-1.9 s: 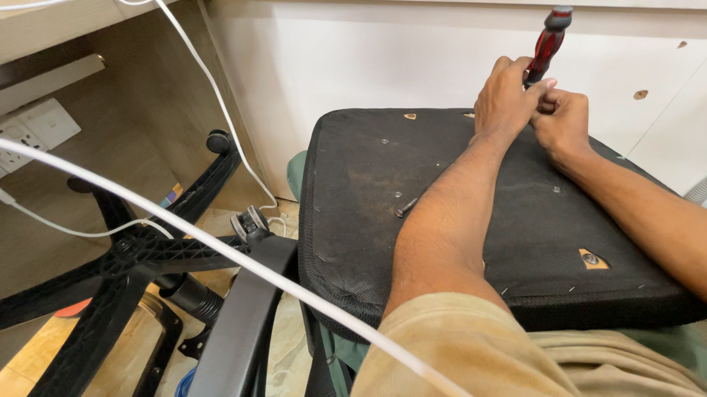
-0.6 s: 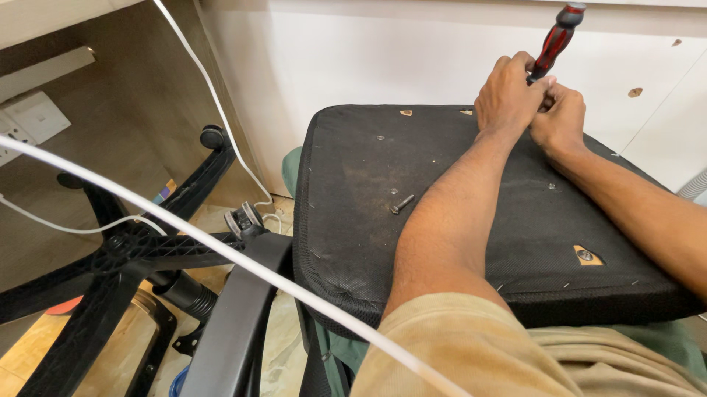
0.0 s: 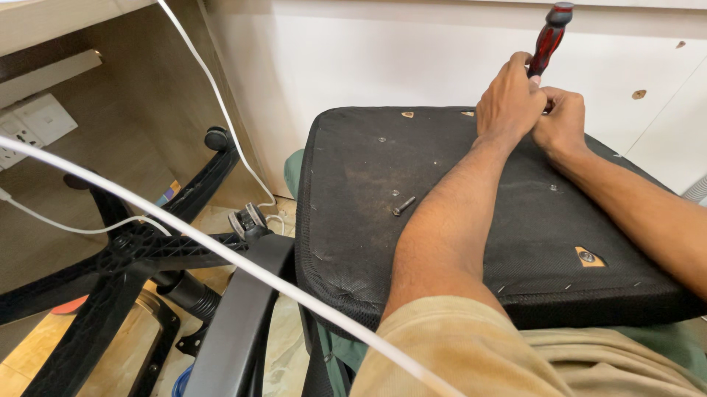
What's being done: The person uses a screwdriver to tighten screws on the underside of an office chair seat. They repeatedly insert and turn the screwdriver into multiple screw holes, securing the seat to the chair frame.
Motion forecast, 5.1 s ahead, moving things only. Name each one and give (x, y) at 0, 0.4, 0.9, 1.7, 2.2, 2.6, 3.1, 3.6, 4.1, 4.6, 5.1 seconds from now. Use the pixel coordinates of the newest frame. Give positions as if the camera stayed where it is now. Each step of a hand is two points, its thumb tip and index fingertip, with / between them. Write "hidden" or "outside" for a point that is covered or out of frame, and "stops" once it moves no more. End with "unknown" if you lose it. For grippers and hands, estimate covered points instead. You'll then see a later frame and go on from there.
red and black screwdriver: (542, 57) (525, 60) (535, 65) (533, 63) (526, 63) (541, 66) (538, 65) (544, 66) (535, 64) (529, 68) (538, 66)
left hand: (537, 80)/(528, 62) (533, 80)/(513, 62) (524, 83)/(528, 62) (531, 79)/(523, 61) (528, 88)/(519, 70) (531, 89)/(530, 68) (533, 90)/(527, 65) (550, 88)/(527, 75) (539, 82)/(525, 76) (536, 86)/(517, 78) (530, 86)/(521, 76)
right hand: (523, 105)/(523, 109) (515, 109)/(512, 106) (517, 105)/(511, 113) (517, 108)/(519, 114) (512, 109)/(509, 106) (522, 111)/(515, 108) (518, 102)/(519, 110) (519, 106)/(528, 112) (517, 103)/(513, 102) (515, 102)/(518, 112) (517, 100)/(525, 111)

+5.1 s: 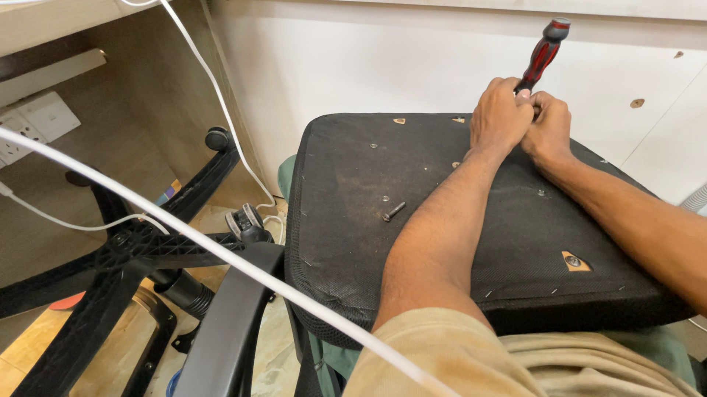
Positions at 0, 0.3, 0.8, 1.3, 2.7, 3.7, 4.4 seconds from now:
red and black screwdriver: (535, 72) (526, 73) (539, 73) (526, 73) (520, 74) (530, 73) (524, 75)
right hand: (514, 104)/(521, 116) (510, 107)/(521, 118) (513, 107)/(517, 123) (514, 118)/(513, 122) (508, 116)/(506, 111) (509, 120)/(514, 114) (511, 124)/(508, 118)

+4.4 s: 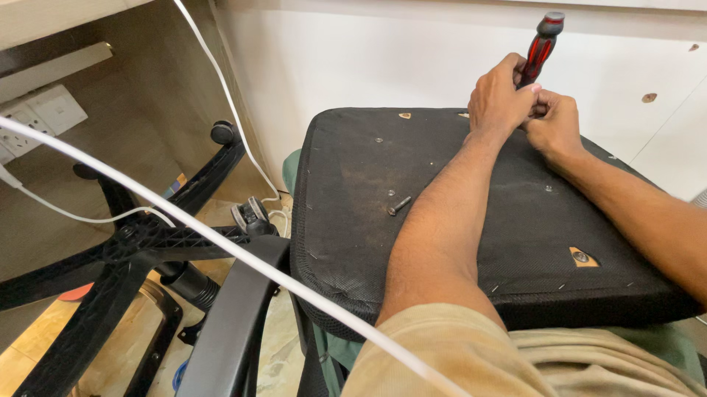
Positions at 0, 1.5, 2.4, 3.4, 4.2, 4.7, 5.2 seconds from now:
red and black screwdriver: (531, 68) (529, 69) (529, 67) (556, 70) (553, 82) (609, 88) (554, 73)
black office chair seat: (479, 215) (479, 215) (479, 215) (479, 215) (499, 208) (524, 204) (525, 202)
left hand: (538, 87)/(526, 68) (536, 88)/(531, 87) (534, 83)/(524, 77) (509, 111)/(500, 114) (465, 118)/(469, 122) (447, 91)/(451, 95) (462, 128)/(469, 129)
right hand: (518, 119)/(515, 113) (513, 112)/(508, 110) (514, 114)/(508, 112) (530, 99)/(526, 101) (537, 112)/(530, 114) (580, 113)/(576, 117) (528, 112)/(521, 113)

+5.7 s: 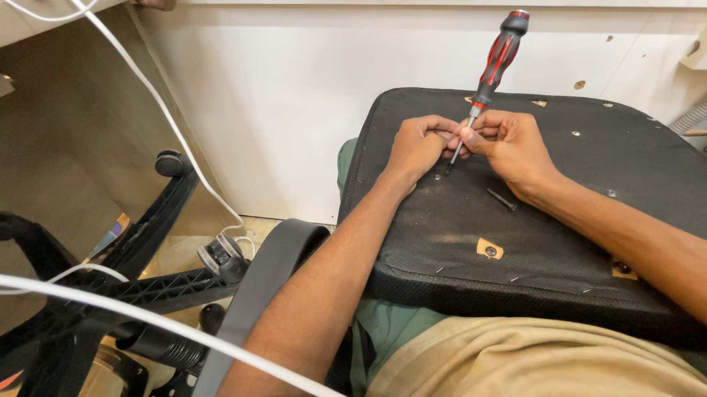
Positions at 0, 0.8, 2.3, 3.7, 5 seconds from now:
red and black screwdriver: (485, 90) (472, 98) (476, 95) (518, 99) (527, 101)
left hand: (448, 133)/(460, 130) (451, 101)/(450, 142) (478, 113)/(473, 112) (524, 114)/(512, 106) (517, 117)/(524, 106)
right hand: (463, 131)/(457, 135) (453, 144)/(448, 143) (461, 151)/(455, 151) (496, 156)/(492, 153) (496, 158)/(490, 153)

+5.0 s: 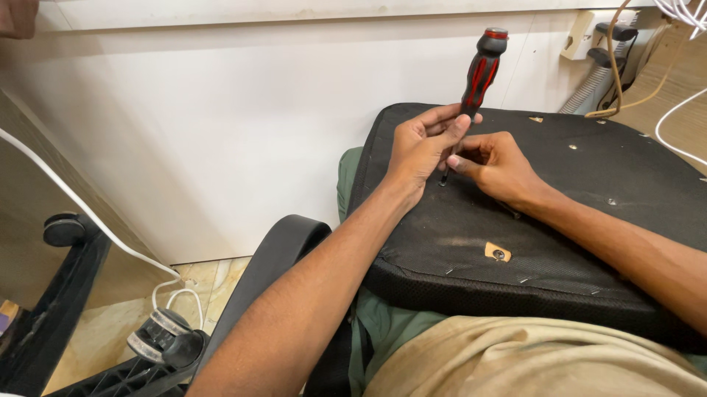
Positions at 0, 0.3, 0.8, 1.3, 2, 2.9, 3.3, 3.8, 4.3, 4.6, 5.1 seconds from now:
red and black screwdriver: (471, 104) (461, 105) (470, 102) (446, 101) (460, 105) (457, 107) (470, 102) (468, 103) (473, 103) (469, 103) (458, 102)
left hand: (467, 121)/(469, 109) (471, 121)/(456, 109) (465, 118)/(470, 116) (459, 119)/(440, 111) (468, 127)/(458, 119) (468, 129)/(452, 123) (462, 116)/(468, 99) (472, 127)/(461, 112) (460, 117)/(475, 110) (464, 126)/(462, 112) (459, 119)/(467, 110)

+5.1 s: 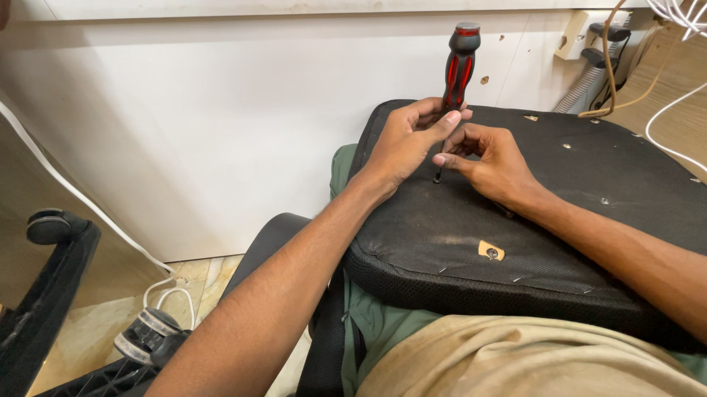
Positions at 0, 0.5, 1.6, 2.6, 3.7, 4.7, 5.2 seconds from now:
red and black screwdriver: (453, 99) (463, 100) (457, 100) (470, 102) (466, 98) (448, 98) (439, 98)
left hand: (454, 116)/(461, 108) (452, 118)/(460, 104) (463, 124)/(461, 110) (469, 128)/(461, 104) (464, 127)/(455, 107) (455, 112)/(462, 98) (452, 118)/(438, 105)
right hand: (436, 162)/(441, 155) (443, 160)/(438, 158) (438, 157)/(434, 152) (442, 159)/(438, 157) (441, 156)/(434, 151) (434, 161)/(433, 162) (429, 163)/(429, 168)

